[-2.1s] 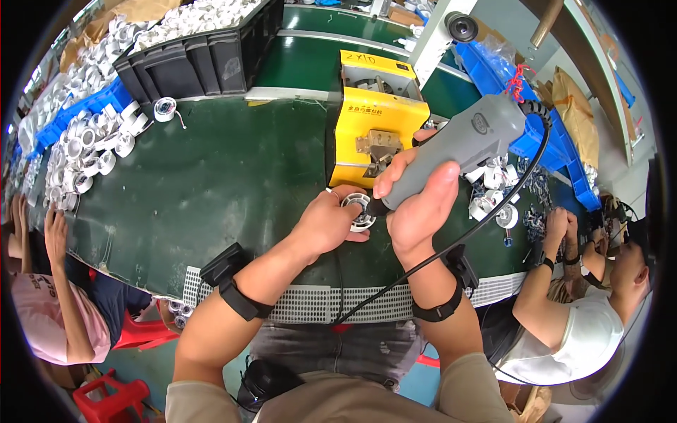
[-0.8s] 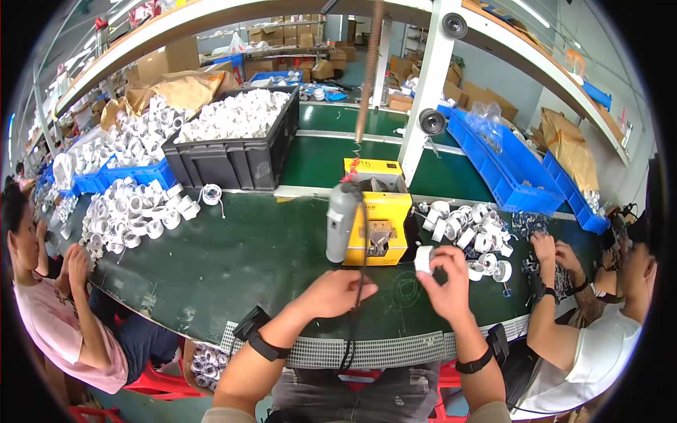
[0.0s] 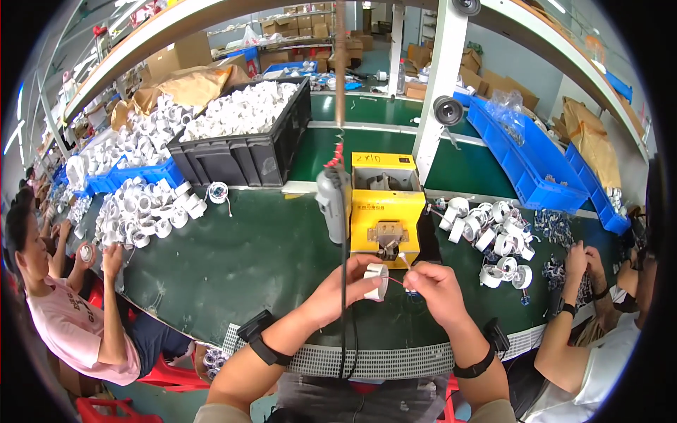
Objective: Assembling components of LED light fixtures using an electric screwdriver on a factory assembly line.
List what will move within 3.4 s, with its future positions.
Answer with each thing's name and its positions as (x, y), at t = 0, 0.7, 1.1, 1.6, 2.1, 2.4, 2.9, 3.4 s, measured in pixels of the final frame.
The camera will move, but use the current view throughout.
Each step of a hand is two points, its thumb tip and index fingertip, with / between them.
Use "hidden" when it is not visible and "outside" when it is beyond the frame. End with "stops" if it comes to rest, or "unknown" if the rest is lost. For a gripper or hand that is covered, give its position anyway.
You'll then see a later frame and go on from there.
gray electric screwdriver: (333, 203) (333, 203) (333, 203) (333, 203) (333, 203) (333, 203) (333, 203) (368, 206)
white round LED housing: (376, 281) (385, 283) (382, 272) (395, 284) (383, 284) (380, 282) (390, 283) (385, 294)
left hand: (377, 280)/(384, 261) (382, 266)/(395, 265) (376, 255)/(393, 250) (389, 274)/(404, 259) (376, 273)/(394, 258) (371, 272)/(388, 253) (397, 281)/(404, 266) (387, 282)/(394, 274)
right hand: (409, 275)/(406, 282) (395, 295)/(401, 293) (407, 281)/(412, 271) (410, 281)/(409, 274) (391, 288)/(395, 278) (384, 289)/(391, 280) (403, 270)/(399, 260) (355, 221)/(377, 190)

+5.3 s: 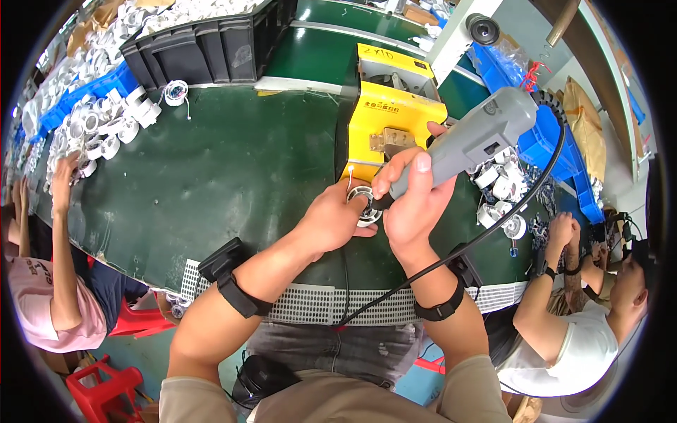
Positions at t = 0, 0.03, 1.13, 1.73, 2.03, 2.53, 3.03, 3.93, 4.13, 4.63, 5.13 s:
gray electric screwdriver: (460, 146) (459, 147) (355, 92) (355, 92) (355, 92) (355, 92) (355, 92) (355, 92) (355, 92) (355, 92) (344, 84)
white round LED housing: (364, 205) (364, 206) (183, 98) stops
white round LED housing: hidden hidden (468, 182) (401, 229) (391, 213) (384, 217) (366, 206) (369, 200) (375, 209) (385, 215) (363, 225)
left hand: (366, 194)/(372, 193) (366, 193)/(372, 193) (335, 223)/(324, 228) (416, 250)/(420, 189) (397, 227)/(400, 161) (395, 220)/(396, 163) (358, 185)/(383, 182) (360, 189)/(379, 159) (365, 205)/(392, 171) (388, 213)/(398, 175) (374, 202)/(382, 186)
right hand: (422, 152)/(426, 126) (421, 152)/(425, 126) (457, 194)/(477, 169) (392, 254)/(424, 205) (408, 209)/(399, 185) (395, 224)/(398, 211) (395, 223)/(402, 221) (397, 221)/(393, 202) (392, 218)/(389, 202) (389, 222)/(397, 196) (309, 134)/(344, 87)

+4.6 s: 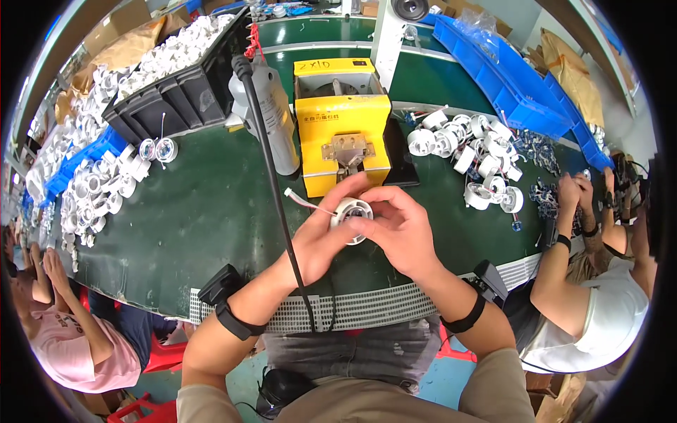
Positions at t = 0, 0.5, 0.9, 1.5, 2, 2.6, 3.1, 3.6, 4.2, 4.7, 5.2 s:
gray electric screwdriver: (269, 116) (261, 116) (409, 84) (400, 88) (382, 139) (396, 134) (441, 47) (410, 81) (401, 87) (414, 75) (402, 75)
white round LED housing: (352, 220) (341, 233) (347, 214) (346, 213) (343, 212) (343, 212) (344, 213) (344, 213) (344, 211) (344, 210) (342, 223)
left hand: (351, 218)/(359, 178) (345, 209)/(354, 191) (345, 207)/(353, 200) (344, 207)/(352, 200) stops
right hand: (358, 225)/(362, 198) (261, 162)/(284, 110) (392, 83)/(398, 63) (382, 90)/(387, 78) (370, 144)/(376, 121) (389, 127)/(393, 102) (423, 41)/(438, 22) (402, 82)/(392, 72) (397, 87)/(383, 81) (399, 83)/(385, 78) (396, 105)/(381, 97)

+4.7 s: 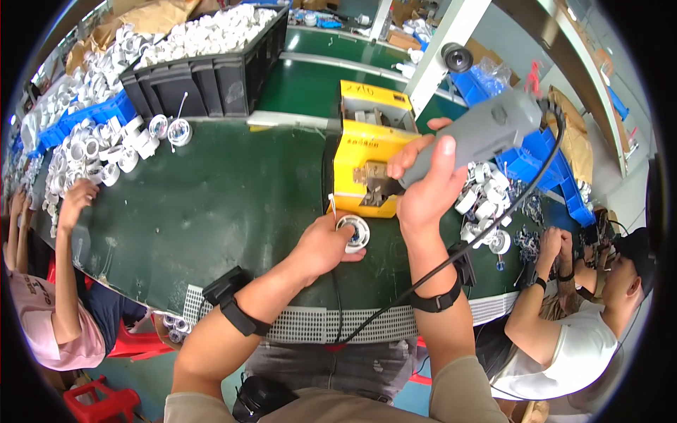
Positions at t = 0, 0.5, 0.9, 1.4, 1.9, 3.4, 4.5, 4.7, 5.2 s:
gray electric screwdriver: (471, 137) (463, 132) (463, 132) (459, 167) (434, 185) (347, 134) stops
white round LED housing: hidden hidden hidden hidden hidden (408, 255) (374, 261) (376, 270) (376, 267)
left hand: (352, 226)/(358, 224) (349, 237)/(355, 232) (352, 235)/(357, 230) (350, 233)/(356, 230) (354, 232)/(359, 226) (378, 267)/(379, 252) (376, 286)/(386, 233) (376, 292)/(389, 234) (379, 278)/(390, 237)
right hand: (444, 134)/(428, 123) (437, 152)/(419, 139) (454, 148)/(432, 133) (456, 178)/(430, 156) (435, 196)/(407, 169) (415, 255)/(428, 255) (406, 258)/(409, 243) (406, 262)/(400, 249) (395, 275)/(388, 271)

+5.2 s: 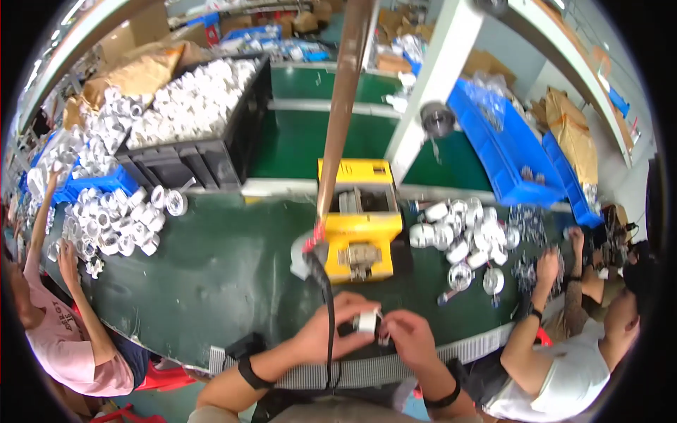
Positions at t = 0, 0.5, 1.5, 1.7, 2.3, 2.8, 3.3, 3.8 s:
left hand: (368, 335)/(377, 300) (350, 287)/(369, 308) (350, 290)/(370, 295) (351, 292)/(370, 296) (347, 291)/(363, 285) (358, 311)/(374, 291) (369, 318)/(378, 286) (341, 295)/(343, 270)
right hand: (387, 325)/(381, 321) (365, 334)/(370, 335) (374, 329)/(376, 327) (377, 324)/(380, 323) (376, 328)/(388, 314) (380, 322)/(380, 310) (374, 316)/(381, 304) (293, 276)/(316, 234)

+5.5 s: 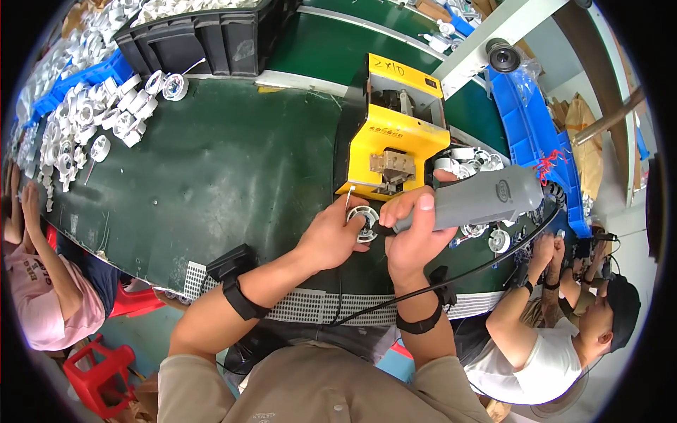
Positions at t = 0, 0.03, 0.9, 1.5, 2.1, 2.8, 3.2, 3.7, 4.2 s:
gray electric screwdriver: (471, 199) (469, 199) (368, 129) (368, 129) (368, 129) (368, 129) (368, 129) (364, 130) (509, 165)
white round LED housing: (363, 223) (362, 224) (202, 119) (171, 105) stops
white round LED housing: (473, 227) (473, 227) (471, 224) (369, 248) (368, 238) (379, 237) (384, 235) (371, 228) (360, 221)
left hand: (363, 216)/(365, 210) (363, 216)/(365, 211) (258, 161)/(234, 150) (382, 237)/(389, 230) (372, 215)/(384, 221) (375, 233)/(397, 209) (388, 243)/(399, 205) (367, 222)/(374, 202) (368, 220)/(374, 206)
right hand: (422, 193)/(434, 169) (422, 193)/(433, 170) (461, 228)/(488, 218) (392, 255)/(388, 236) (384, 250)/(391, 249) (387, 242)/(389, 232) (387, 233)/(402, 221) (309, 148)/(355, 110) (484, 144)/(468, 133)

